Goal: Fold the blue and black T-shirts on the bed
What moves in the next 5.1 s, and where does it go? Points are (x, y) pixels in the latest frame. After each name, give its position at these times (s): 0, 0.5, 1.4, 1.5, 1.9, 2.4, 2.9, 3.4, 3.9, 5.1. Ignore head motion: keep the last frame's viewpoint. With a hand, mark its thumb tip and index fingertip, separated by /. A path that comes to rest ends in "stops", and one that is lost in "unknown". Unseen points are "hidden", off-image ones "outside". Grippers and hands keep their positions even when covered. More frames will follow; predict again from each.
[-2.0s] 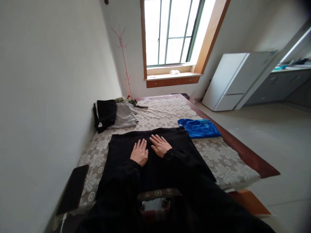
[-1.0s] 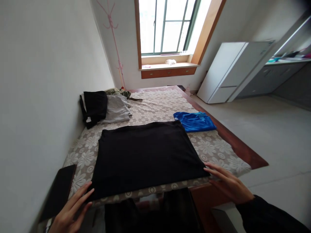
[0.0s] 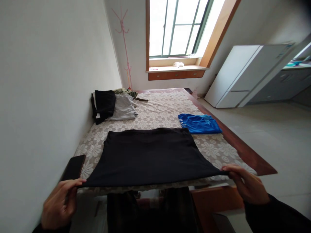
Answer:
plain black T-shirt: (150, 157) (151, 145) stops
left hand: (78, 186)/(84, 183) (99, 133)/(101, 133) (111, 135)/(111, 132) (120, 136)/(121, 131) (142, 141)/(142, 132) (115, 146)/(113, 137) (126, 144)/(124, 134) (144, 145)/(144, 136) (127, 154)/(128, 143) (113, 147)/(106, 137)
right hand: (228, 173)/(223, 171) (197, 127)/(195, 129) (185, 132)/(184, 129) (179, 134)/(178, 128) (146, 142)/(146, 134) (177, 140)/(180, 132) (162, 140)/(162, 130) (154, 144)/(155, 134) (143, 167)/(139, 154) (175, 161)/(174, 147)

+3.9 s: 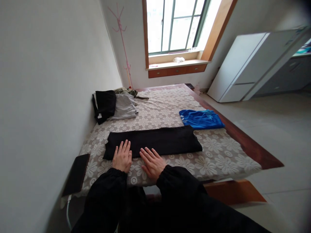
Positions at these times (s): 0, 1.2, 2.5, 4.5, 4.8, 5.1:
plain black T-shirt: (152, 142) (152, 143) (138, 148) (163, 139) (163, 138) (169, 139)
left hand: (130, 152)/(130, 142) (116, 146)/(108, 137) (103, 148)/(94, 144) (141, 129)/(138, 124) (191, 144)/(191, 132) (163, 142)/(163, 134)
right hand: (145, 165)/(141, 152) (177, 158)/(176, 144) (134, 146)/(137, 134) (189, 134)/(181, 131) unknown

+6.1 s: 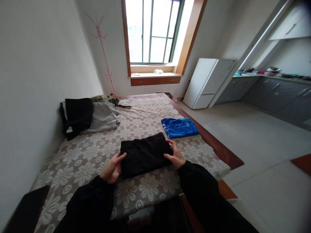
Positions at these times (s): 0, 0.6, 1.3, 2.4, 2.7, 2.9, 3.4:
plain black T-shirt: (145, 155) (175, 123) (181, 124) (178, 126) stops
left hand: (127, 154)/(127, 152) (161, 118)/(157, 116) (168, 124)/(163, 120) (172, 132)/(170, 124) (172, 132)/(170, 124) (173, 132)/(170, 124) (122, 133)/(122, 127)
right hand: (163, 154)/(165, 141) (190, 123)/(193, 112) (197, 122)/(196, 119) (174, 124)/(175, 118) (180, 122)/(181, 117) stops

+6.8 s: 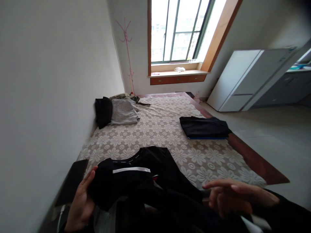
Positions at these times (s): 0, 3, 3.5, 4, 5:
black T-shirt with red logo: (141, 181) (143, 160) (144, 159) (145, 159) (147, 156)
right hand: (228, 179)/(201, 185) (203, 206)/(202, 197) unknown

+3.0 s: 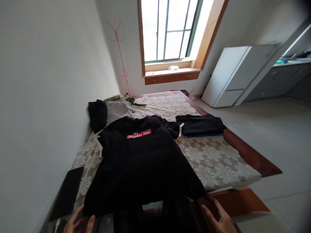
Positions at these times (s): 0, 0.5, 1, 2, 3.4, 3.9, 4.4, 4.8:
black T-shirt with red logo: (142, 162) (142, 162) (143, 161) (145, 158) (151, 161) (153, 162) (152, 165) (155, 164)

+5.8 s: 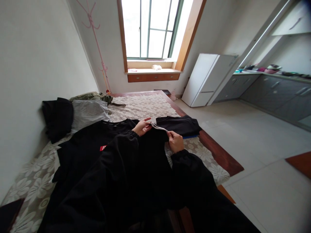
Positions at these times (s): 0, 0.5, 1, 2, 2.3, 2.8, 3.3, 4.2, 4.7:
black T-shirt with red logo: (132, 175) (133, 176) (133, 177) (132, 175) (132, 177) (131, 177) (131, 176) (134, 175) (123, 177)
left hand: (151, 124)/(151, 118) (149, 126)/(150, 119) (143, 129)/(145, 124) (142, 132)/(144, 126) (146, 139)/(144, 126) (140, 141)/(145, 134) (150, 126)/(147, 123) (152, 126)/(154, 122) (127, 144)/(130, 138)
right hand: (168, 133)/(165, 135) (163, 141)/(160, 134) (162, 145)/(156, 136) (164, 148)/(154, 143) (164, 148)/(155, 141) (163, 148)/(152, 144) (162, 149)/(151, 146) (161, 147)/(152, 144) (150, 151)/(146, 141)

